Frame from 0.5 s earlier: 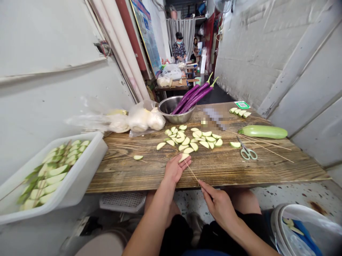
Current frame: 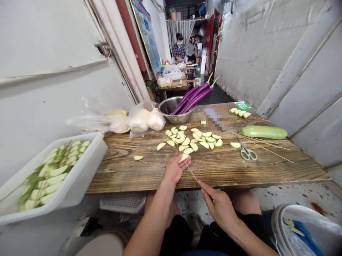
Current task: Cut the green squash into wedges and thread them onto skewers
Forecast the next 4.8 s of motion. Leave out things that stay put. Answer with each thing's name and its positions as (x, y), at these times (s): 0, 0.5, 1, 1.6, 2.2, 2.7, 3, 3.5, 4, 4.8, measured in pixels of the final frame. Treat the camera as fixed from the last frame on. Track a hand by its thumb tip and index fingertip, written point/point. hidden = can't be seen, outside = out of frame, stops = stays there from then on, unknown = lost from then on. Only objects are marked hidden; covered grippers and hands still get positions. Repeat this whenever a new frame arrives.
bamboo skewer: (193, 174) (193, 174) (193, 174) (192, 172) (190, 170) (189, 169) (188, 168) (188, 167) (183, 155) (188, 155)
right hand: (204, 191)/(198, 181) (204, 190)/(198, 181) (203, 189)/(197, 180) (201, 186)/(195, 178) (199, 184)/(193, 175) (199, 184)/(193, 174) (198, 184)/(192, 173) (193, 177)/(191, 174) (188, 165)/(189, 164) (193, 164)/(190, 167)

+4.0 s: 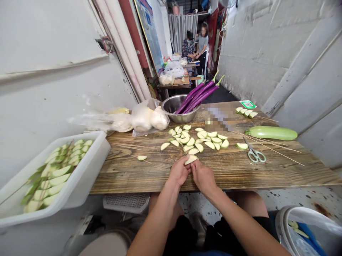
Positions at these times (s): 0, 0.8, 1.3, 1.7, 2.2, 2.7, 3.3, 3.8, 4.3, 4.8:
bamboo skewer: (189, 156) (194, 157) (198, 159) (197, 160) (192, 165) stops
green squash wedge: (191, 160) (196, 160) (201, 162) (200, 164) (199, 171) stops
green squash wedge: (165, 146) (165, 146) (166, 146) (176, 148) (178, 149) (179, 150) (178, 150) (179, 150) stops
left hand: (190, 158)/(191, 156) (186, 156)/(187, 154) (167, 148)/(164, 147) (175, 148)/(175, 146) (176, 148)/(176, 146) (178, 148)/(177, 146) (178, 148)/(177, 146) (179, 148)/(177, 147) stops
right hand: (194, 167)/(195, 166) (200, 166)/(196, 169) (205, 169)/(204, 175) (205, 171)/(201, 175) (205, 176)/(201, 180) (206, 177)/(203, 181) (206, 177)/(202, 181) (207, 177)/(203, 182) stops

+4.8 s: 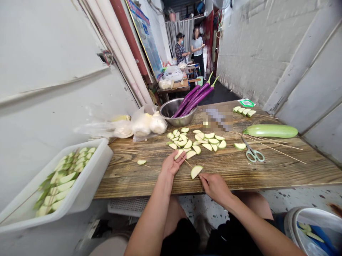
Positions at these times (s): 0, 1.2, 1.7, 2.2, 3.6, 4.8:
bamboo skewer: (191, 166) (189, 165) (186, 161) (183, 156) (208, 150) (189, 163)
green squash wedge: (196, 171) (194, 169) (190, 166) (185, 159) (213, 156) (198, 170)
green squash wedge: (178, 154) (179, 154) (181, 155) (181, 153) (211, 150) (191, 166)
green squash wedge: (191, 154) (191, 154) (191, 154) (191, 154) (194, 154) (176, 151)
left hand: (178, 152)/(177, 150) (179, 152)/(178, 151) (180, 153)/(180, 152) (175, 149)/(180, 151) (196, 156)/(195, 155) (174, 149)/(174, 148)
right hand: (202, 177)/(202, 185) (199, 174)/(199, 181) (194, 170)/(193, 176) (190, 165)/(187, 167) (216, 163)/(211, 162) (204, 176)/(200, 178)

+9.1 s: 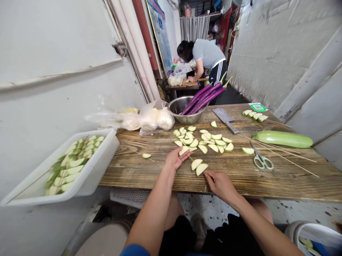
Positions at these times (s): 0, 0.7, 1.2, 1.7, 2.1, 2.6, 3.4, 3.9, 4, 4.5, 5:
bamboo skewer: (193, 161) (193, 160) (192, 159) (192, 159) (191, 159) (192, 159) (189, 156) (187, 153) (187, 152) (186, 154) (192, 160)
green squash wedge: (201, 169) (201, 168) (199, 167) (199, 166) (198, 166) (198, 166) (194, 163) (192, 159) (192, 159) (191, 160) (197, 167)
green squash wedge: (196, 164) (195, 163) (195, 162) (194, 162) (194, 161) (193, 161) (190, 158) (188, 154) (188, 154) (187, 154) (192, 162)
right hand: (206, 174)/(204, 180) (205, 173)/(202, 178) (204, 173)/(202, 177) (204, 172)/(201, 175) (203, 172)/(200, 175) (202, 171)/(199, 176) (198, 169)/(196, 173) (196, 165)/(193, 168) (196, 165)/(193, 167) (196, 165)/(193, 168) (202, 173)/(200, 178)

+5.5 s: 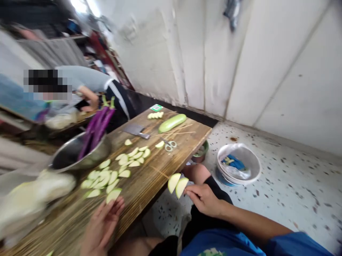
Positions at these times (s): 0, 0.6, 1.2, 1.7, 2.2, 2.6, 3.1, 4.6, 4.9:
bamboo skewer: (167, 178) (282, 147) (184, 166) (162, 169) (151, 178) (153, 180) (152, 182) (131, 190) (131, 191)
green squash wedge: (182, 187) (287, 164) (194, 180) (170, 178) (163, 184) (164, 186) (164, 189) (143, 192) (142, 192)
green squash wedge: (174, 182) (284, 155) (188, 173) (165, 171) (156, 180) (158, 182) (157, 185) (135, 191) (135, 192)
green squash wedge: (125, 174) (125, 174) (125, 174) (125, 174) (125, 174) (127, 175) (129, 177) (116, 184) (115, 184)
left hand: (118, 200)/(115, 199) (230, 160)/(231, 153) (195, 190)/(193, 187) (103, 196)/(104, 191) (124, 180)/(128, 173) (127, 178)/(130, 171) (128, 180)/(129, 175) (111, 184)/(113, 182) (111, 184)/(114, 182)
right hand: (189, 194)/(185, 199) (284, 174)/(281, 168) (199, 188)/(193, 191) (175, 187)/(169, 186) (169, 191)/(165, 190) (170, 193)/(166, 193) (170, 196)/(166, 198) (148, 196)/(145, 197) (147, 196)/(145, 197)

